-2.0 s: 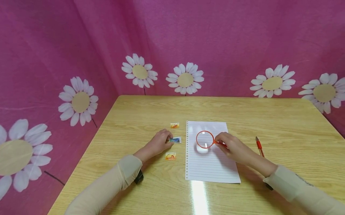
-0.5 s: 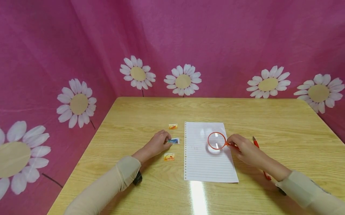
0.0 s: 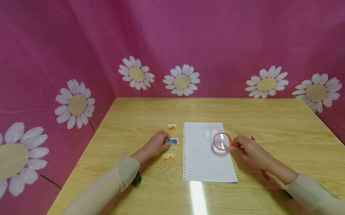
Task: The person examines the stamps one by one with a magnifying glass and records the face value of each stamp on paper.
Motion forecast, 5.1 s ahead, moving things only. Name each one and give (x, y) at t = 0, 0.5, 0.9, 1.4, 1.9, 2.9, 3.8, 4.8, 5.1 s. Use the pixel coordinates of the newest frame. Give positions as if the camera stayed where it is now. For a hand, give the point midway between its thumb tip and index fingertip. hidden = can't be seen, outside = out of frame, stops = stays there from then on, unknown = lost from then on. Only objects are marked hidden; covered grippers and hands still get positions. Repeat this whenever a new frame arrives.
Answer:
orange magnifying glass: (226, 143) (232, 143) (238, 144) (245, 145) (246, 144) (244, 143) (240, 145) stops
red pen: (264, 173) (264, 173) (264, 173) (264, 173) (264, 173) (264, 173) (264, 173) (264, 173) (261, 158)
left hand: (173, 141) (173, 141) (173, 141) (173, 141) (173, 141) (173, 141) (173, 141) (186, 164) (187, 168)
right hand: (232, 146) (238, 147) (242, 148) (248, 148) (249, 147) (247, 148) (242, 153) (253, 142) (252, 142)

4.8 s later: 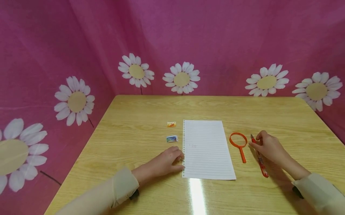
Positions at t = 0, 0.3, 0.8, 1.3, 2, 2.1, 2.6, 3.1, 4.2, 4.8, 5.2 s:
red pen: (259, 157) (260, 156) (260, 155) (259, 154) (255, 154) (255, 152) (272, 142) (271, 139) (242, 139) (227, 137) (222, 135)
right hand: (252, 141) (252, 140) (253, 138) (254, 140) (254, 140) (253, 139) (251, 136) (250, 140) (227, 141) (216, 141) (212, 141)

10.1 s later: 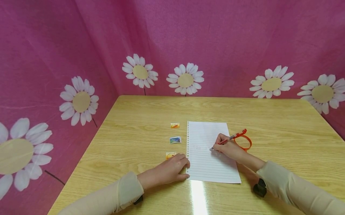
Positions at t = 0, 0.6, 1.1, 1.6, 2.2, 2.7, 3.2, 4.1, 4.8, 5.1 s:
red pen: (229, 139) (230, 139) (231, 139) (231, 140) (231, 140) (232, 140) (232, 140) (235, 139) (240, 140) (244, 140)
right hand: (215, 145) (216, 144) (218, 145) (218, 144) (218, 145) (217, 144) (218, 144) (219, 143) (223, 142) (226, 142)

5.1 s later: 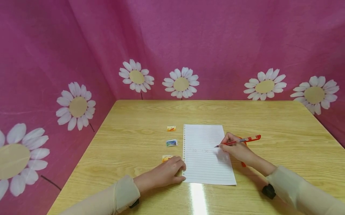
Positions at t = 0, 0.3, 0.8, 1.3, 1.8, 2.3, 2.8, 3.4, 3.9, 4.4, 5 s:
red pen: (238, 142) (242, 141) (249, 141) (259, 141) (268, 142) (274, 143) (280, 143) (283, 144) (283, 143) (285, 144) (282, 151)
right hand: (221, 144) (224, 143) (229, 143) (237, 142) (243, 142) (247, 142) (253, 141) (257, 140) (255, 137) (257, 139) (265, 137)

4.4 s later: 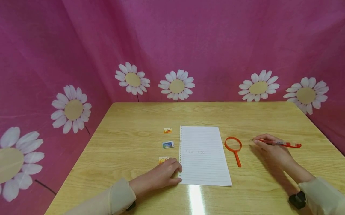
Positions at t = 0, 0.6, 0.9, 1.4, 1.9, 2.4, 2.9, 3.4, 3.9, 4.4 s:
red pen: (275, 143) (272, 149) (272, 151) (262, 158) (256, 157) (255, 157) (252, 144) stops
right hand: (252, 139) (259, 137) (260, 136) (253, 138) (249, 142) (247, 142) (248, 141) (240, 146) (236, 154) (236, 156)

